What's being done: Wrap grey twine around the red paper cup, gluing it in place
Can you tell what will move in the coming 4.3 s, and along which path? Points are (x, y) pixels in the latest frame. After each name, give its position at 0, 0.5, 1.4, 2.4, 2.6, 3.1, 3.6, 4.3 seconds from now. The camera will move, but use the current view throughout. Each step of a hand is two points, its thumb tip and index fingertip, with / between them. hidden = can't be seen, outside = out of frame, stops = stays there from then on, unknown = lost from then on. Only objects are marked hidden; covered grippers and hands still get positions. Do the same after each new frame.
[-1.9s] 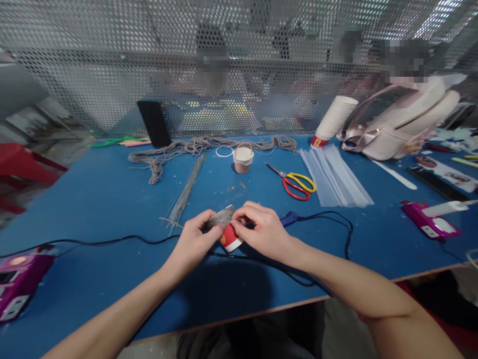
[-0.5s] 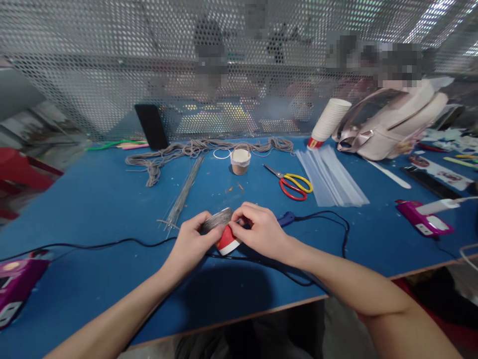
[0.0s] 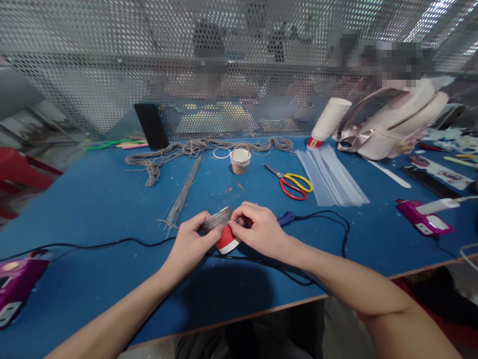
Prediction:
red paper cup with twine wrapping: (223, 230) (222, 229) (222, 229) (222, 230) (223, 232) (226, 233) (227, 219) (218, 205)
grey twine strand: (218, 218) (217, 218) (217, 218) (218, 219) (218, 221) (225, 221) (223, 218) (223, 205)
left hand: (221, 226)/(212, 236) (219, 227)/(212, 236) (219, 227)/(213, 234) (209, 226)/(208, 238) (209, 224)/(213, 233) (216, 220)/(222, 218) (222, 226)/(227, 211) (220, 219)/(219, 217)
right hand: (233, 222)/(234, 228) (233, 220)/(235, 227) (234, 219)/(236, 225) (233, 221)/(233, 209) (231, 223)/(226, 207) (233, 218)/(230, 216) stops

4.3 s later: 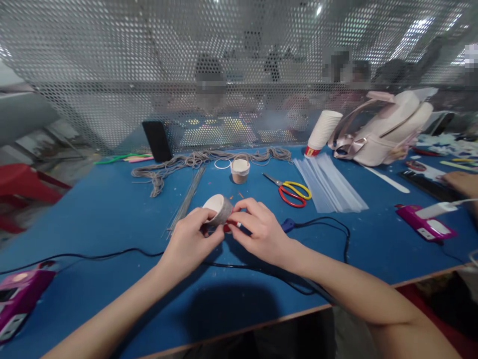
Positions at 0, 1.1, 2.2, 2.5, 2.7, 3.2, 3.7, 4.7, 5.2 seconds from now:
blue hot glue gun: (285, 226) (285, 226) (285, 226) (285, 226) (263, 234) (271, 220) (255, 233) (254, 237) (255, 237)
grey twine strand: (224, 213) (225, 217) (223, 234) (218, 241) (218, 242) (218, 243) stops
left hand: (221, 227)/(220, 225) (226, 227)/(221, 233) (216, 222)/(214, 225) (211, 221)/(209, 220) (213, 222)/(211, 221) (214, 224)/(212, 225) (215, 226)/(215, 228) stops
right hand: (231, 224)/(227, 224) (234, 220)/(232, 224) (223, 294)/(228, 299) (261, 272)/(253, 267) (283, 244)/(266, 228) (275, 232)/(266, 217) (246, 243)/(260, 248) (246, 245)/(262, 252) (245, 246)/(263, 252)

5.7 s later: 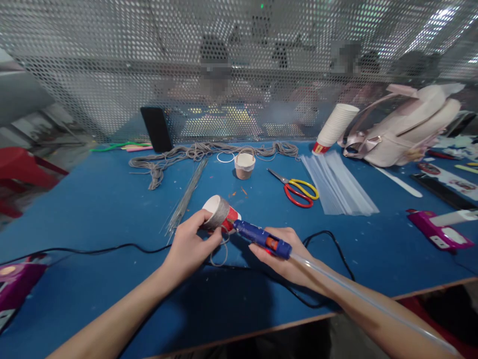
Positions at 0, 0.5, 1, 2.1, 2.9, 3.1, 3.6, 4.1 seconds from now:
red paper cup with twine wrapping: (221, 214) (223, 215) (222, 215) (224, 220) (224, 216) (222, 216) (213, 209) (209, 209)
blue hot glue gun: (263, 239) (265, 238) (267, 236) (273, 228) (260, 246) (269, 240) (260, 233) (285, 230)
left hand: (218, 227)/(218, 230) (217, 228)/(215, 230) (216, 229)/(216, 230) (216, 234)/(217, 234) (217, 229)/(217, 229) (216, 228)/(215, 229) (210, 222)/(209, 223) (210, 229)/(214, 230)
right hand: (252, 247)/(273, 254) (254, 246)/(275, 253) (256, 244)/(277, 252) (261, 238)/(282, 248) (250, 256)/(271, 261) (255, 250)/(274, 254) (280, 236)/(265, 228) (221, 237)/(229, 214)

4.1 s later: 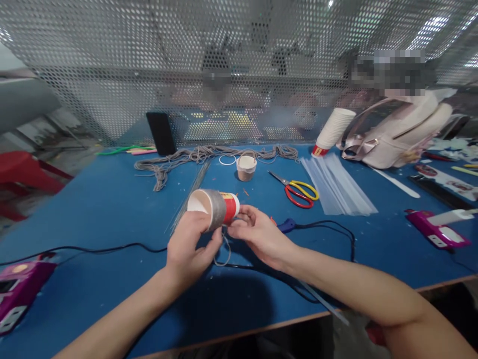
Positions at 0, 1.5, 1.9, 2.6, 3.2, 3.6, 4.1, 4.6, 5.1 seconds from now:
red paper cup with twine wrapping: (214, 208) (221, 217) (221, 218) (222, 220) (224, 223) stops
grey twine strand: (223, 244) (225, 218) (225, 219) (224, 220) stops
left hand: (215, 227)/(219, 227) (223, 229)/(221, 233) (224, 228)/(221, 234) (224, 229)/(217, 238) (226, 230)/(217, 239) (223, 229)/(213, 241) stops
right hand: (226, 235)/(232, 213) (233, 225)/(232, 229) (233, 225)/(232, 229) (235, 223)/(234, 228) (234, 224)/(235, 230) (237, 229)/(234, 232) (237, 228)/(237, 234) (238, 226)/(238, 231) (240, 223)/(240, 229)

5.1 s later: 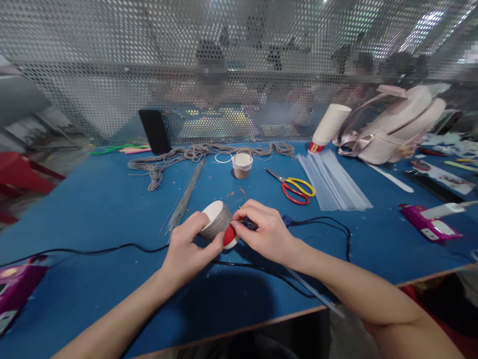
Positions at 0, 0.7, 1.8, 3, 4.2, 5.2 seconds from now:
red paper cup with twine wrapping: (220, 223) (221, 224) (218, 218) (220, 214) (216, 208) (221, 210)
blue hot glue gun: (285, 221) (285, 221) (285, 221) (285, 221) (264, 213) (256, 231)
grey twine strand: (220, 221) (219, 221) (215, 215) (224, 216) (225, 238) (227, 239)
left hand: (219, 231)/(210, 242) (217, 233)/(211, 243) (200, 226)/(212, 225) (218, 224)/(216, 223) (209, 215)/(207, 210) (217, 220)/(217, 217)
right hand: (235, 221)/(235, 227) (234, 222)/(235, 225) (227, 238)/(225, 213) (230, 223)/(231, 228) (276, 228)/(264, 210) (252, 241)/(259, 244)

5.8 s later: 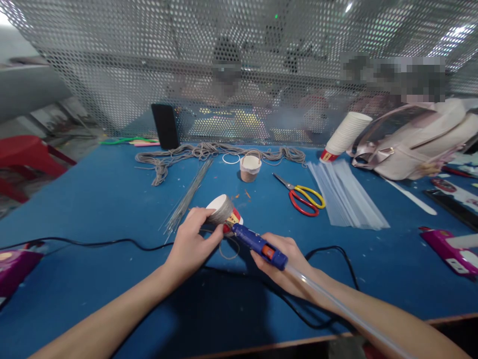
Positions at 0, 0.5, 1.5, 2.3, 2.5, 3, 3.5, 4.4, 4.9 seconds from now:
blue hot glue gun: (260, 246) (258, 250) (262, 248) (269, 241) (272, 234) (273, 234) (262, 252) (271, 237) (273, 236)
right hand: (255, 256)/(257, 256) (255, 259)/(258, 259) (256, 258)/(262, 259) (259, 249)/(274, 256) (261, 245)/(278, 254) (262, 244)/(278, 254) (258, 261)/(262, 262) (262, 246)/(278, 256) (264, 246)/(280, 256)

